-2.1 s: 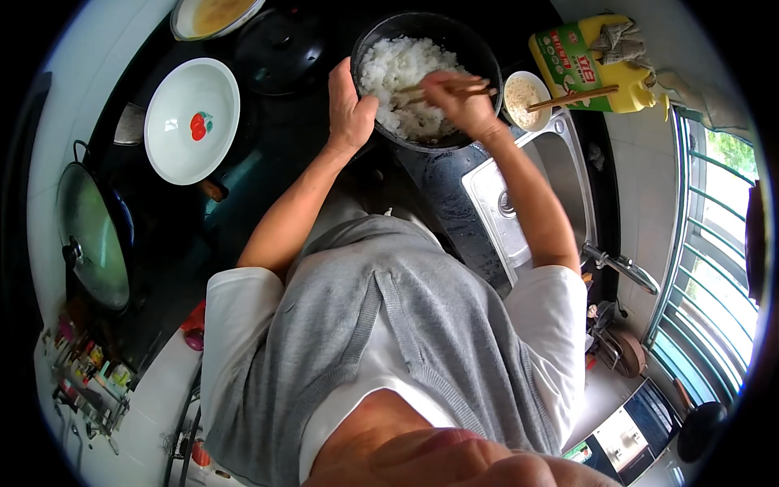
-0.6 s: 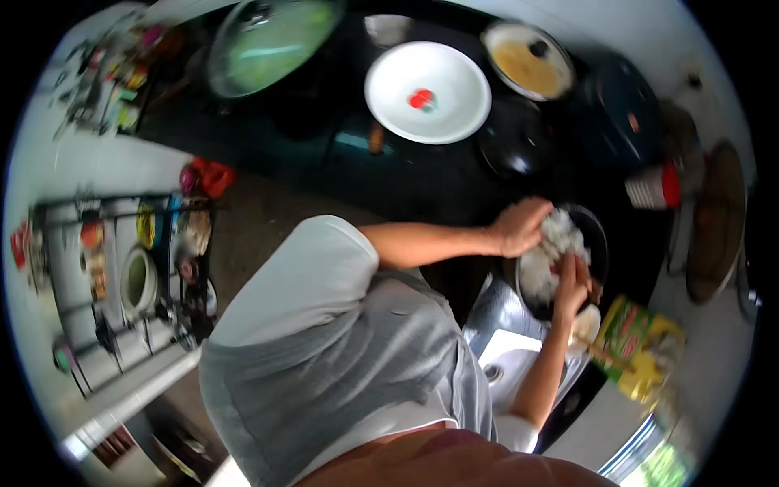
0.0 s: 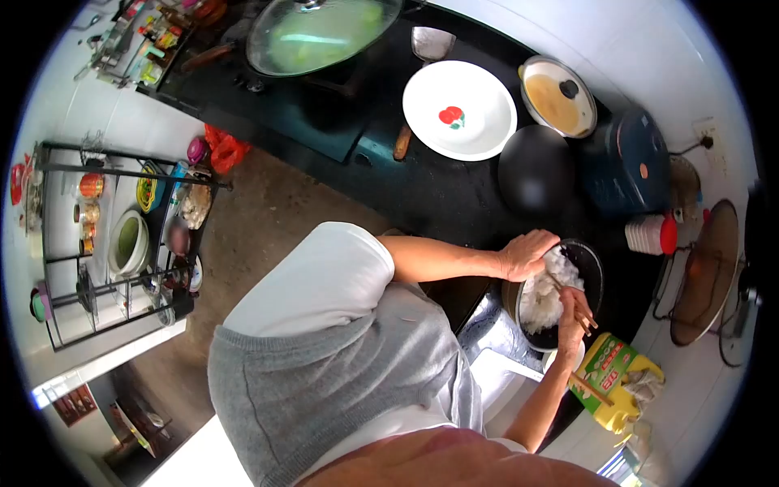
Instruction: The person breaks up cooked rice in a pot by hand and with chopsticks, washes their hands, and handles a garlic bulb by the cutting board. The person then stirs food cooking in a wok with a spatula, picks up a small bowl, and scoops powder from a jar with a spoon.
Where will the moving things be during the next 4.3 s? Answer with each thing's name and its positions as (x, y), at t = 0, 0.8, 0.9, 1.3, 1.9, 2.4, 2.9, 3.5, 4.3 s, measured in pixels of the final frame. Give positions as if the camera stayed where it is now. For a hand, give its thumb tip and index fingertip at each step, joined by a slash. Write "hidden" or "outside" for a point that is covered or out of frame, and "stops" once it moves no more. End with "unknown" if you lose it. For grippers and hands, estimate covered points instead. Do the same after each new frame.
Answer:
bunch of wooden chopsticks: (571, 300) (596, 340) (580, 334) (562, 322) (563, 342) (563, 352) (556, 360) (584, 342) (574, 358)
right hand: (572, 294)/(568, 292) (602, 327)/(598, 325) (584, 322)/(581, 323) (568, 316)/(562, 317) (586, 355)/(580, 350) (580, 363)/(573, 358) (572, 380)/(568, 371) (589, 336)/(590, 333) (590, 344)/(585, 341)

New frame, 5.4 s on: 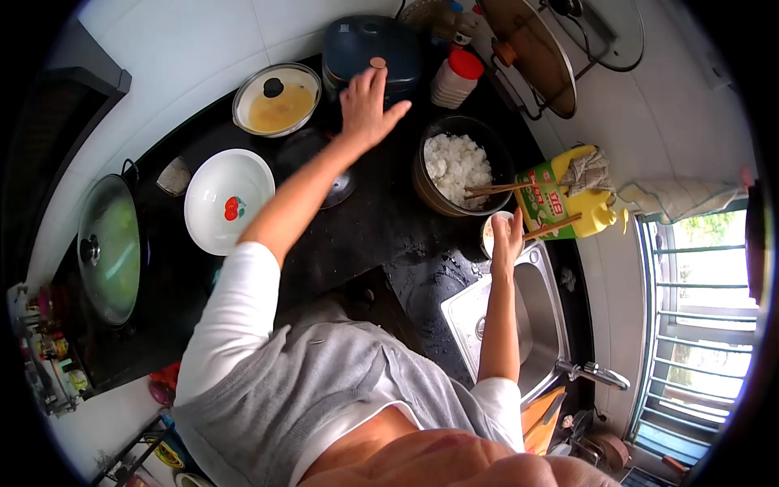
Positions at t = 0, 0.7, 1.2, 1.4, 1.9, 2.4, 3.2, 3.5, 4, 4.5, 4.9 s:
dark metal pot of cooked rice: (463, 166) (463, 166) (463, 166) (463, 166) (465, 166) (466, 166) (459, 167) (463, 167) (458, 181) (459, 202) (452, 188)
bunch of wooden chopsticks: (499, 189) (499, 189) (499, 189) (499, 189) (496, 190) (521, 179) (486, 177) (470, 196) (477, 204) (483, 211) (487, 216)
dark blue rice cooker lid: (371, 46) (390, 8) (383, 10) stops
left hand: (408, 107)/(389, 74) (373, 8)/outside (417, 87)/(417, 54) (406, 167)/(398, 146) (436, 163)/(421, 141) (432, 167)/(419, 140) (433, 166)/(420, 140) (433, 165)/(418, 139) (429, 187)/(422, 159) (413, 190)/(413, 179) (427, 192)/(412, 173)
right hand: (495, 216)/(514, 206) (471, 307)/(473, 299) (537, 225)/(538, 217) (526, 188)/(534, 170) (497, 200)/(507, 177) (536, 176)/(532, 172) (497, 176)/(493, 173) (495, 200)/(490, 194) (508, 208)/(505, 205) (518, 219)/(513, 217) (492, 216)/(498, 212)

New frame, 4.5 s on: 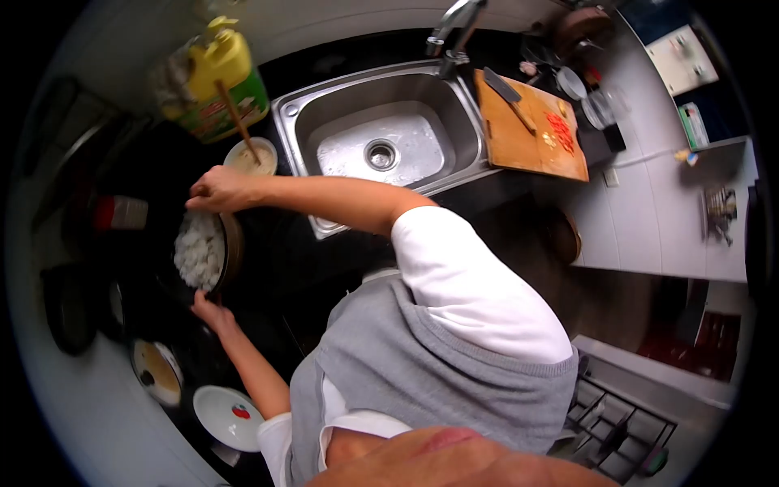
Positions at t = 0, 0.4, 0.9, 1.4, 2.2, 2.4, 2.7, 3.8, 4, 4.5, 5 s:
dark metal pot of cooked rice: (201, 247) (190, 254) (235, 283) (365, 248) (544, 65) (523, 48) (509, 46) (519, 56) stops
bunch of wooden chopsticks: (225, 195) (235, 184) (263, 241) (546, 55) stops
wooden cutting board: (532, 127) (532, 127) (532, 127) (532, 127) (523, 152) (528, 162) stops
garlic bulb: (528, 68) (528, 68) (528, 68) (528, 68) (528, 68) (528, 68) (528, 68) (528, 68) (529, 70) (572, 85) (569, 91)
piece of ginger: (562, 107) (562, 107) (562, 107) (562, 107) (562, 107) (562, 107) (562, 107) (562, 107) (562, 107) (562, 107) (587, 105)
left hand: (201, 287)/(195, 282) (195, 283)/(189, 285) (241, 324)/(239, 306) (340, 305)/(340, 292) (524, 83)/(527, 84) (510, 59)/(510, 60) (498, 54)/(496, 55) (507, 98)/(494, 98) (509, 164)/(495, 164) (561, 150)/(553, 147) (574, 149)/(568, 146)
right hand: (191, 205)/(198, 199) (202, 222)/(204, 205) (272, 275)/(264, 259) (530, 201)/(531, 194) (593, 185)/(586, 184) (597, 189)/(590, 188) (597, 188)/(590, 187) (557, 92)/(562, 80) (529, 73)/(533, 64) (577, 82)/(584, 77) (592, 104)/(584, 100)

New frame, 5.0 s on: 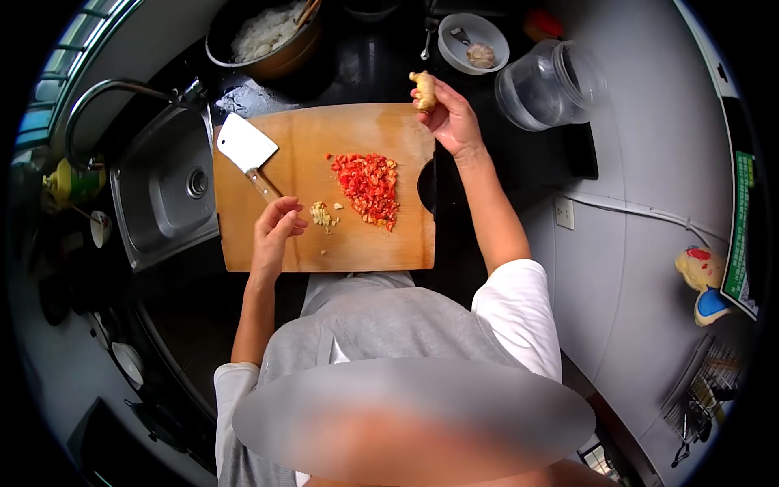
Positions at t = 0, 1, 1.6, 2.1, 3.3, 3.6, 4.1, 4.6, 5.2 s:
garlic bulb: (481, 55) (481, 55) (481, 55) (481, 55) (481, 55) (481, 55) (476, 46) (395, 71) (205, 208)
piece of ginger: (424, 91) (482, 31) (480, 28) (473, 34) (469, 30) stops
left hand: (295, 211)/(298, 201) (266, 243)/(268, 234) (273, 242)/(276, 234) (273, 245)/(276, 236) (266, 242)/(272, 238) (267, 243)/(270, 237) (266, 242)/(269, 236) (264, 230)/(265, 216) (204, 235)/(185, 203)
right hand: (434, 88)/(420, 79) (475, 37)/(476, 24) (480, 28)/(478, 21) (478, 31)/(480, 27) (486, 38)/(488, 33) (491, 28)/(492, 22) (471, 53)/(482, 34) (414, 67)/(378, 56) (215, 187)/(195, 204)

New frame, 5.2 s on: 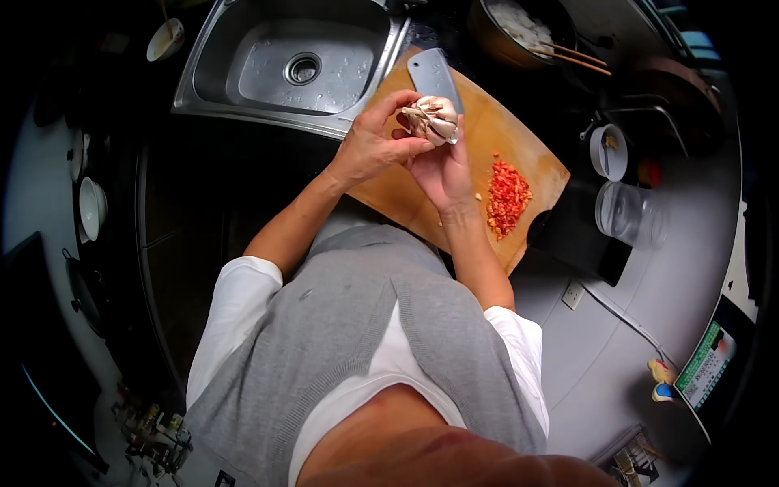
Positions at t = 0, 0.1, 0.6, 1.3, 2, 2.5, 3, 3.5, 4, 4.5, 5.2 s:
garlic bulb: (435, 121) (399, 113) (327, 90) (331, 87) (382, 99) (587, 151) (615, 162) (636, 199) hidden hidden hidden
left hand: (430, 147)/(425, 98) (400, 135)/(393, 88) (335, 114)/(336, 74) (329, 95)/(333, 81) (337, 74)/(345, 78) (373, 90)/(378, 93) (388, 129)/(390, 131) (512, 242)/(511, 244) (460, 289)/(468, 315) (427, 338)/(427, 345) (450, 406)/(446, 408)
right hand: (468, 117)/(420, 106) (452, 104)/(400, 97) (364, 105)/(371, 85) (376, 105)/(370, 83) (416, 115)/(400, 94) (590, 165)/(593, 156) (618, 160)/(624, 162) (509, 258)/(524, 244) (467, 311)/(471, 314) (465, 430)/(464, 424) (503, 473)/(504, 469)

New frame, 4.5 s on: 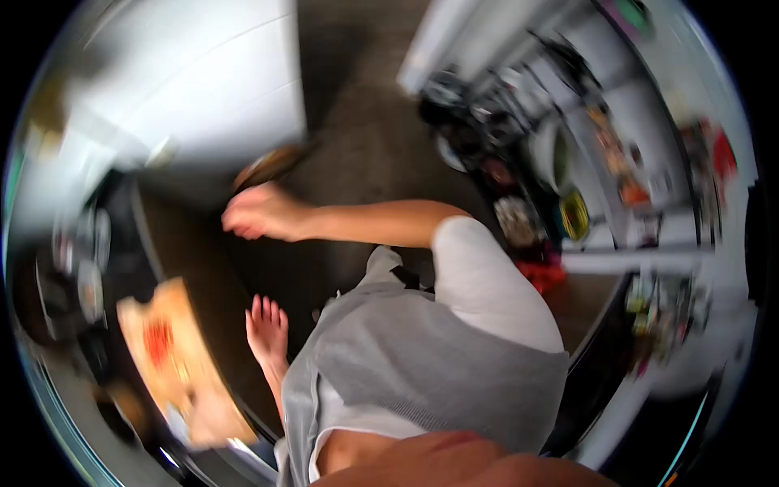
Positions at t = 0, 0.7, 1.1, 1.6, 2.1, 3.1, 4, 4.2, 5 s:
left hand: (247, 314)/(257, 297) (334, 128)/(343, 127) (344, 65)/(350, 67) (351, 110)/(354, 113) (369, 94)/(372, 97) (396, 54)/(396, 59) (512, 137)/(509, 142) (512, 141)/(508, 145) (503, 279)/(498, 281)
right hand: (225, 226)/(226, 232) outside (430, 64)/(430, 65) (450, 88)/(452, 91) (446, 82)/(447, 87) (590, 55)/(580, 52) (625, 87)/(628, 87) (613, 77)/(623, 87) (624, 171)/(624, 181)

